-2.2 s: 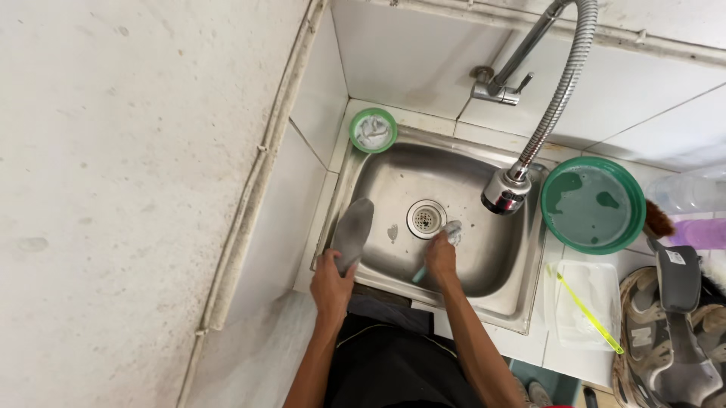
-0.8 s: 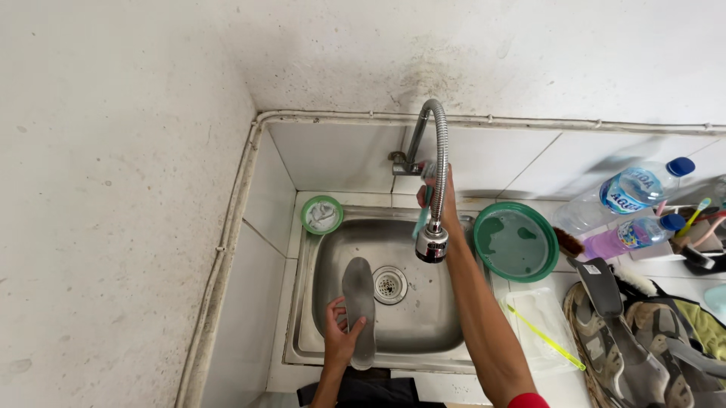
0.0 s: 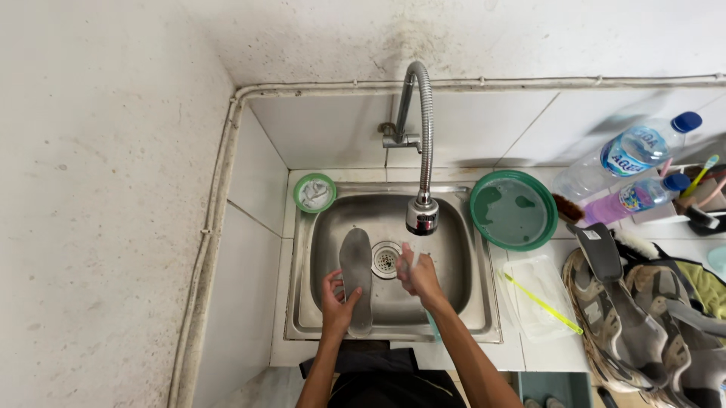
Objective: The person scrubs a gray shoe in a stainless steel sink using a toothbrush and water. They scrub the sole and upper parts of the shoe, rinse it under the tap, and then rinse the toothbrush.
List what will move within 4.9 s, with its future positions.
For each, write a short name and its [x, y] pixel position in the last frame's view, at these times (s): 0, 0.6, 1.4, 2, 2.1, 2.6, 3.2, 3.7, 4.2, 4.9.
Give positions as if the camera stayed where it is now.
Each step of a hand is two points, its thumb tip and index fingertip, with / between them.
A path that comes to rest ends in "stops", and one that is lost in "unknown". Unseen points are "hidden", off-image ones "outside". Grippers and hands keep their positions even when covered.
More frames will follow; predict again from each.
gray shoe insole with white underside: [357, 279] [357, 287] [356, 286] [357, 285] [357, 284] [364, 285] [375, 272] [400, 279] [391, 280] [355, 265]
scrub brush with light blue handle: [421, 292] [422, 295] [424, 300] [438, 225] [437, 200] [444, 227] [453, 257] [509, 236] [512, 228] [374, 278]
left hand: [361, 291]/[343, 274] [361, 297]/[343, 279] [360, 294]/[341, 279] [360, 292]/[343, 277] [362, 292]/[343, 278] [368, 291]/[351, 279] [371, 286]/[363, 273] [400, 277]/[391, 264] [397, 278]/[388, 277] [358, 286]/[347, 287]
right hand: [405, 249]/[400, 273] [412, 249]/[401, 277] [401, 271]/[404, 269] [414, 189]/[414, 178] [408, 166]/[407, 167] [394, 230]/[401, 210] [442, 251]/[455, 225] [492, 225]/[498, 218] [492, 211]/[500, 207] [358, 269]/[366, 269]

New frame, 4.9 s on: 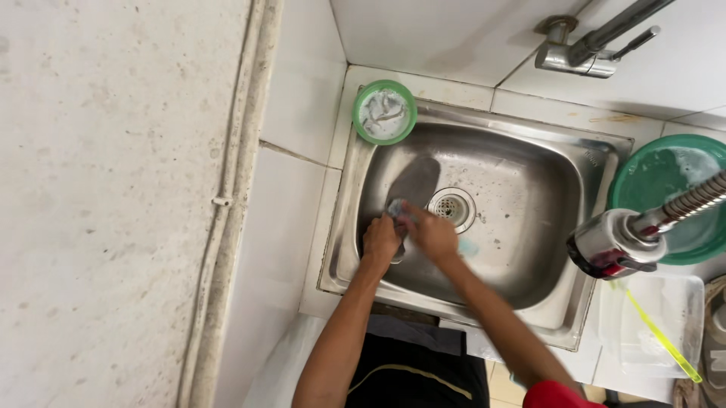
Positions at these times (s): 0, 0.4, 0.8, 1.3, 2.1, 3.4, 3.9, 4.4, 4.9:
gray shoe insole with white underside: [406, 202] [410, 205] [411, 201] [411, 202] [417, 197] stops
scrub brush with light blue handle: [429, 227] [456, 189] [452, 198] [455, 202] [467, 192] [481, 195] [470, 215] [448, 224] [446, 224]
left hand: [405, 229]/[391, 224] [406, 227]/[395, 224] [410, 225]/[396, 226] [406, 214]/[396, 218] [405, 215]/[400, 220] [412, 209]/[403, 217] [413, 212]/[404, 219] stops
right hand: [411, 211]/[420, 213] [428, 175]/[441, 172] [425, 183]/[436, 174] [421, 190]/[432, 184] [442, 173]/[453, 168] [444, 184]/[456, 173] [448, 211]/[455, 212] [421, 221]/[425, 207] [414, 212]/[426, 214]

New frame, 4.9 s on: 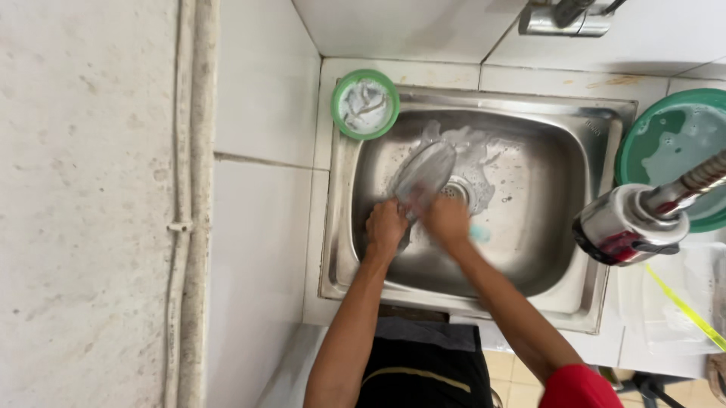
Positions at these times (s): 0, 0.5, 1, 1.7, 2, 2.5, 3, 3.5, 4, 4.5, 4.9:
gray shoe insole with white underside: [416, 188] [418, 188] [417, 189] [418, 188] [417, 186] [411, 209] [415, 202] [422, 213] stops
scrub brush with light blue handle: [446, 215] [494, 188] [432, 215] [463, 200] [448, 219] [452, 214] [441, 236] [453, 194] [476, 226] [456, 227] [461, 219]
left hand: [405, 210]/[402, 215] [409, 209]/[399, 216] [402, 210]/[398, 221] [410, 206]/[399, 213] [400, 210]/[395, 217] [406, 221]/[409, 169] [408, 219]/[414, 154] [423, 239]/[422, 162] [454, 234]/[415, 151] [421, 234]/[418, 160] [418, 234]/[420, 162]
right hand: [411, 207]/[423, 207] [478, 165]/[492, 162] [400, 210]/[410, 200] [433, 198]/[444, 196] [420, 222]/[422, 205] [418, 209]/[423, 196] [422, 221]/[430, 212] [431, 173]/[443, 168] [448, 207]/[461, 203] [431, 209]/[442, 203] [433, 199]/[444, 195]

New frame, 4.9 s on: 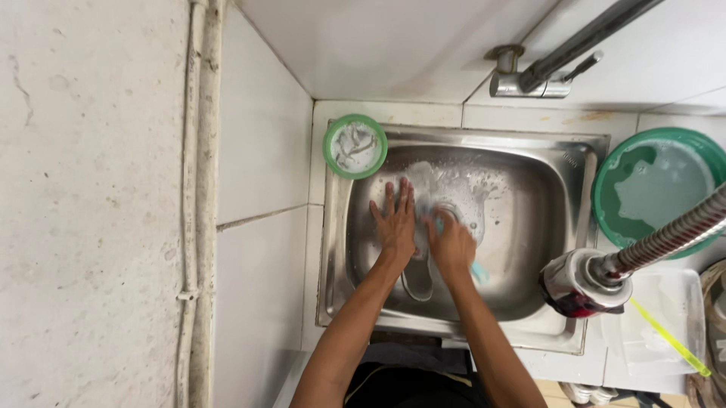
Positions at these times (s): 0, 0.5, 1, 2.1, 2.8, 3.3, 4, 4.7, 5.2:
gray shoe insole with white underside: [417, 239] [420, 241] [421, 240] [411, 225] [420, 222] [416, 221] [461, 249] [495, 248] [452, 255]
scrub brush with light blue handle: [454, 244] [457, 252] [465, 194] [475, 214] [490, 211] [489, 209] [503, 265] [625, 249] [630, 238]
left hand: [413, 258]/[414, 190] [418, 247]/[413, 186] [420, 265]/[417, 190] [408, 237]/[396, 237] [410, 243]/[396, 243] [411, 242]/[395, 241] [469, 254]/[425, 223] [507, 276]/[492, 270] [455, 251]/[455, 243]
right hand: [426, 225]/[437, 220] [425, 245]/[434, 235] [435, 188]/[443, 177] [442, 201]/[457, 192] [465, 190]/[476, 185] [468, 197]/[481, 183] [491, 248]/[498, 236] [612, 224]/[629, 208] [607, 209]/[624, 197]

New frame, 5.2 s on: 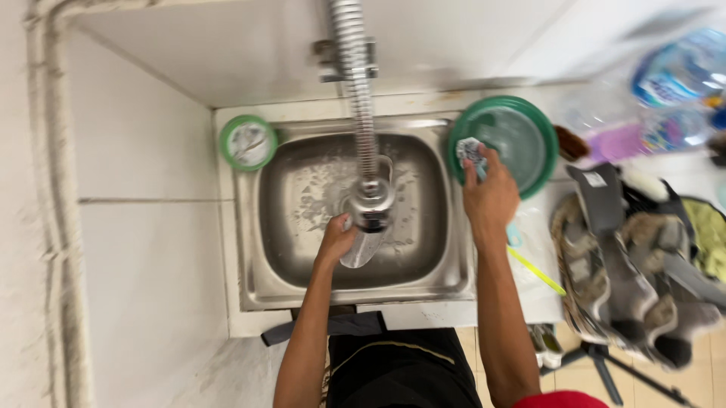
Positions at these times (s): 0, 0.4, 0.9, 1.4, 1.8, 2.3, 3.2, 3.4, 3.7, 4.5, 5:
gray shoe insole with white underside: [365, 232] [315, 222] [318, 222] [323, 216] [328, 216] [331, 215] [335, 221] [333, 217] stops
scrub brush with light blue handle: [490, 190] [337, 232] [345, 204] [350, 192] [362, 188] [351, 228] [400, 191] [386, 211] [378, 194] [370, 199] [373, 211]
left hand: [366, 228]/[368, 221] [310, 231]/[300, 226] [317, 228]/[312, 229] [323, 228]/[316, 232] [328, 232]/[318, 233] [327, 234]/[317, 230] [336, 243]/[321, 234] [336, 238]/[320, 236] [337, 236]/[319, 226] stops
right hand: [468, 170]/[481, 157] [309, 228]/[313, 216] [317, 200]/[327, 189] [317, 188]/[328, 177] [336, 182]/[345, 172] [321, 231]/[324, 220] [375, 174]/[387, 164] [362, 204]/[370, 195] [347, 188]/[354, 177] [341, 194]/[352, 184] [338, 213]/[346, 204]

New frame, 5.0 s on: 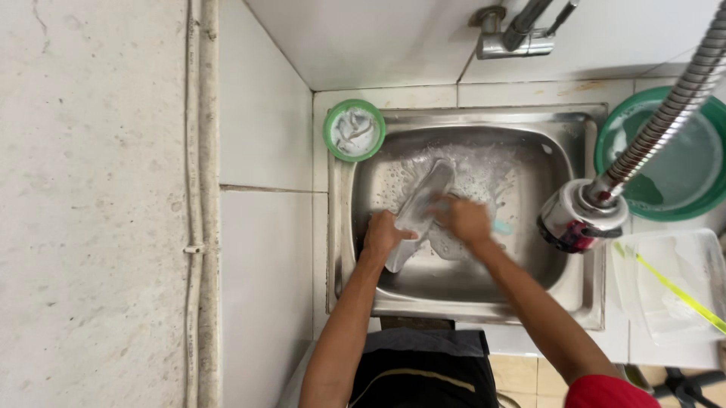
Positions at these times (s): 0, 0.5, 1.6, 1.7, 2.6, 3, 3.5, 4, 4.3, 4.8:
gray shoe insole with white underside: [417, 214] [413, 216] [452, 222] [449, 224] [416, 212] [415, 208] [417, 211] [419, 206] [422, 203] [420, 199]
scrub brush with light blue handle: [466, 216] [467, 192] [497, 249] [475, 240] [437, 241] [449, 225] [480, 199] [463, 235] [461, 238] [448, 231]
left hand: [423, 242]/[396, 231] [420, 242]/[394, 231] [425, 220]/[427, 220] [428, 203]/[433, 197] [402, 239]/[391, 244] [406, 231]/[391, 242] [410, 230]/[394, 240] [409, 231]/[395, 239] [411, 228]/[396, 236] [407, 221]/[396, 222]
right hand: [427, 216]/[433, 206] [436, 187]/[444, 177] [489, 216]/[471, 226] [461, 227]/[453, 230] [408, 242]/[404, 228] [425, 224]/[431, 224] [451, 189]/[457, 175] [430, 243]/[428, 228] [433, 241]/[429, 225] [417, 231]/[418, 215]

